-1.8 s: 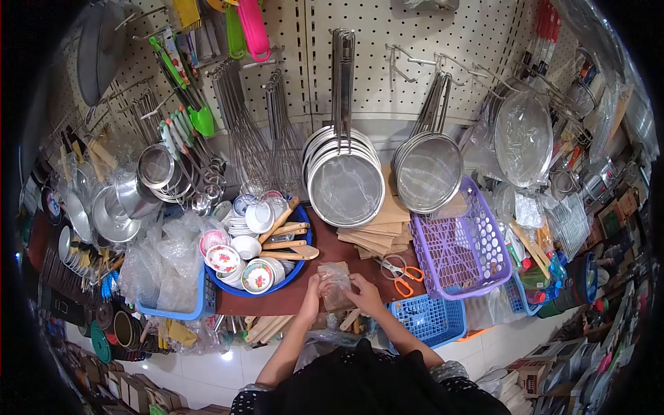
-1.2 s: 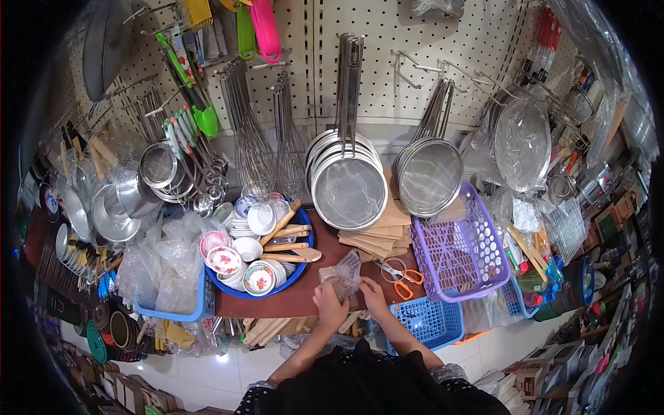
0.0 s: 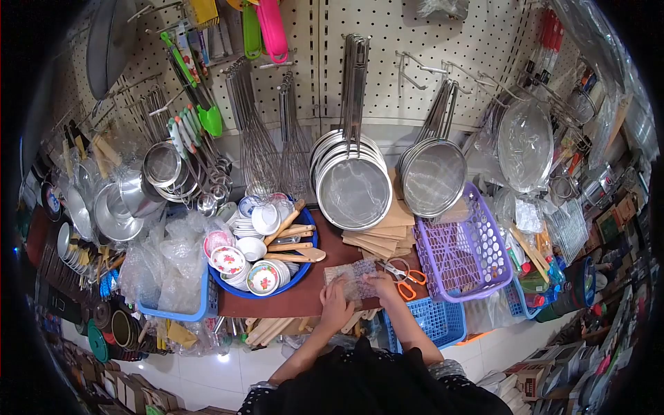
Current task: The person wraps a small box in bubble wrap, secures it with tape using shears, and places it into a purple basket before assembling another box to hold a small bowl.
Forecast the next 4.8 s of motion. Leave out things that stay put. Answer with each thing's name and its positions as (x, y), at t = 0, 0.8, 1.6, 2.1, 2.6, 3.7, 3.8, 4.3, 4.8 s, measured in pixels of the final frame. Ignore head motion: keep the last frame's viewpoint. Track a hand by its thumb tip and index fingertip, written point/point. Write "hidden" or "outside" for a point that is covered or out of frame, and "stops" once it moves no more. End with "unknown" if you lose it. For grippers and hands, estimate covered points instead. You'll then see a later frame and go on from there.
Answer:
small cardboard box in bubble wrap: (342, 284) (344, 285) (342, 288) (340, 290) (367, 294) (469, 238) (466, 234) (453, 228) (453, 227)
clear bubble wrap sheet: (354, 280) (346, 282) (342, 286) (341, 287) (369, 292) (471, 237) (468, 233) (455, 227) (455, 226)
left hand: (353, 302)/(344, 279) (363, 308)/(352, 278) (323, 286)/(317, 273) (320, 273)/(328, 272) (342, 273)/(347, 271) (467, 235)/(457, 238) (463, 229)/(455, 234) (456, 224)/(444, 227) (457, 230)/(437, 230)
right hand: (364, 275)/(365, 276) (369, 279)/(373, 263) (354, 288)/(356, 280) (333, 318)/(361, 291) (364, 323)/(395, 293) (494, 225)/(479, 233) (492, 222)/(476, 229) (469, 221)/(461, 226) (465, 224)/(461, 232)

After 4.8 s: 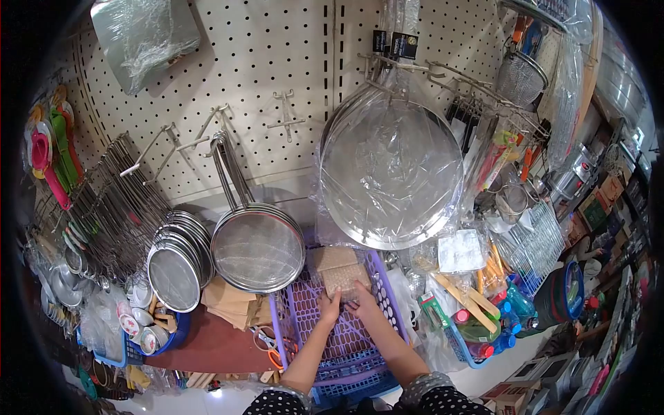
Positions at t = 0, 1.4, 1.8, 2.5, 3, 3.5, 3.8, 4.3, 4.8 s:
folding brown cardboard box: (228, 295) (228, 295) (228, 295) (228, 295) (226, 293) (232, 290) (232, 305) (240, 342) (212, 346)
left hand: (340, 289)/(326, 287) (341, 281)/(315, 274) (334, 356)/(327, 340) (226, 362)/(220, 347) (206, 311)/(200, 301) (205, 309)/(204, 304) (207, 315)/(209, 317) (222, 370)/(220, 365) (204, 369)/(194, 357)
right hand: (354, 280)/(355, 287) (363, 281)/(354, 281) (357, 328)/(356, 317) (247, 361)/(246, 348) (239, 309)/(245, 303) (250, 301)/(257, 298) (249, 328)/(255, 321) (251, 362)/(256, 351) (224, 360)/(229, 353)

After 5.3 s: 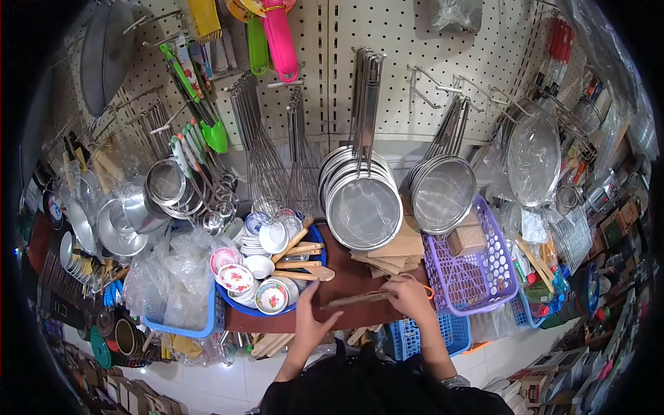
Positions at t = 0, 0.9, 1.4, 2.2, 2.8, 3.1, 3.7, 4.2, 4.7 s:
folding brown cardboard box: (356, 300) (348, 299) (351, 291) (355, 298) (360, 290) (360, 291) stops
left hand: (338, 312)/(315, 285) (344, 320)/(323, 287) (348, 318)/(333, 286) (350, 316)/(334, 286) (325, 296)/(323, 284) (336, 297)/(329, 284) (339, 300)/(332, 280) (339, 303)/(345, 292) (346, 302)/(342, 291)
right hand: (384, 295)/(385, 288) (362, 323)/(364, 283) (371, 289)/(369, 279) (370, 318)/(353, 281) (383, 280)/(377, 268) (371, 294)/(369, 278) (371, 294)/(371, 276) (379, 310)/(372, 280) (368, 299)/(369, 281)

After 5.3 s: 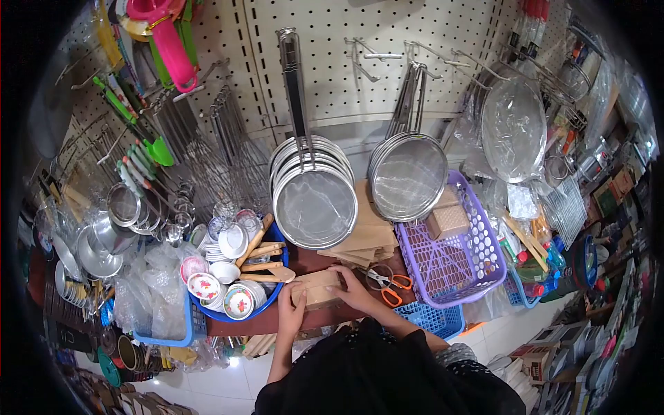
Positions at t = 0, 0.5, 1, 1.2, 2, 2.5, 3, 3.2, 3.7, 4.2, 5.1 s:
roll of clear tape: (380, 277) (379, 276) (361, 280) (345, 289) (336, 307) (338, 312) (338, 321) (339, 325) (325, 313) (335, 315) (336, 313)
left hand: (305, 295)/(298, 285) (302, 304)/(297, 298) (332, 298)/(329, 285) (332, 298)/(327, 275) (313, 306)/(314, 295) (324, 310)/(327, 294) (316, 313)/(324, 297) (317, 317)/(328, 301) (310, 308)/(309, 288) (319, 312)/(326, 293) (323, 312)/(326, 303)
right hand: (328, 289)/(330, 268) (375, 291)/(377, 281) (368, 295)/(370, 287) (364, 309)/(363, 301) (363, 318)/(356, 324) (354, 321)/(347, 326) (352, 332)/(350, 335) (349, 333)/(347, 336) (346, 324)/(342, 328) (344, 322)/(337, 325) (341, 315)/(335, 323)

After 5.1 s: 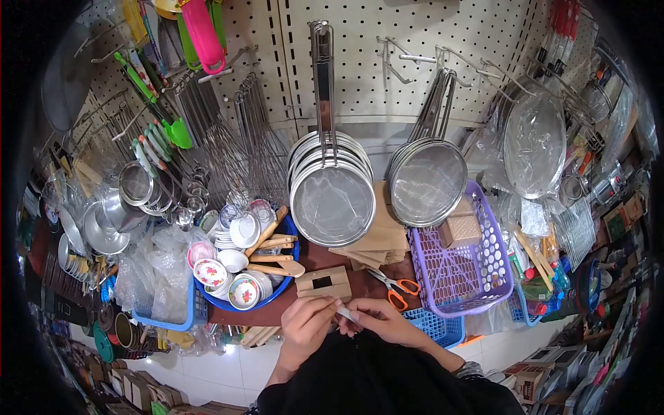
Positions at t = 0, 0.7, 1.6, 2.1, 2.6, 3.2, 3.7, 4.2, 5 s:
roll of clear tape: (345, 313) (343, 304) (322, 321) (341, 319) (369, 308) (375, 312) (366, 311) (370, 309) (327, 283)
left hand: (332, 311)/(337, 302) (332, 304)/(330, 293) (313, 321)/(316, 308) (332, 320)/(334, 307) (362, 309)/(365, 296) (366, 312)/(369, 301) (354, 311)/(358, 300) (357, 306)/(359, 296) (317, 280)/(319, 282)
right hand: (350, 315)/(342, 323) (357, 306)/(350, 317) (323, 329)/(322, 344) (344, 321)/(345, 339) (372, 306)/(370, 327) (377, 311)/(375, 329) (368, 310)/(365, 328) (373, 310)/(364, 323) (346, 286)/(333, 294)

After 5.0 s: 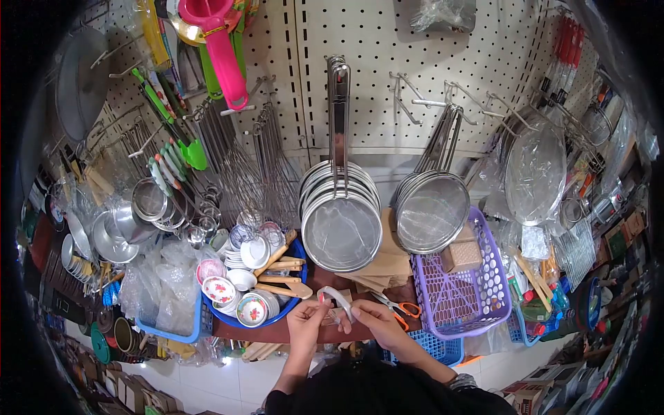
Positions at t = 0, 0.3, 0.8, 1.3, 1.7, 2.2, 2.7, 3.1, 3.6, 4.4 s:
roll of clear tape: (335, 306) (336, 303) (335, 309) (335, 314) (334, 324) (338, 332) (345, 337) (328, 336) (335, 334) (324, 328)
left hand: (325, 303)/(327, 305) (325, 298)/(315, 277) (320, 297)/(319, 287) (315, 305)/(313, 296) (333, 326)/(332, 322) (331, 332)/(331, 334) (325, 336)/(338, 333) (284, 318)/(317, 337) (323, 326)/(318, 333) (300, 304)/(309, 326)
right hand: (353, 310)/(340, 317) (349, 303)/(334, 305) (346, 320)/(328, 301) (348, 324)/(337, 328) (346, 326)/(349, 334) (352, 332)/(353, 337) (338, 341)/(350, 338) (350, 343)/(348, 348) (346, 339)/(348, 344) (345, 340)/(329, 342)

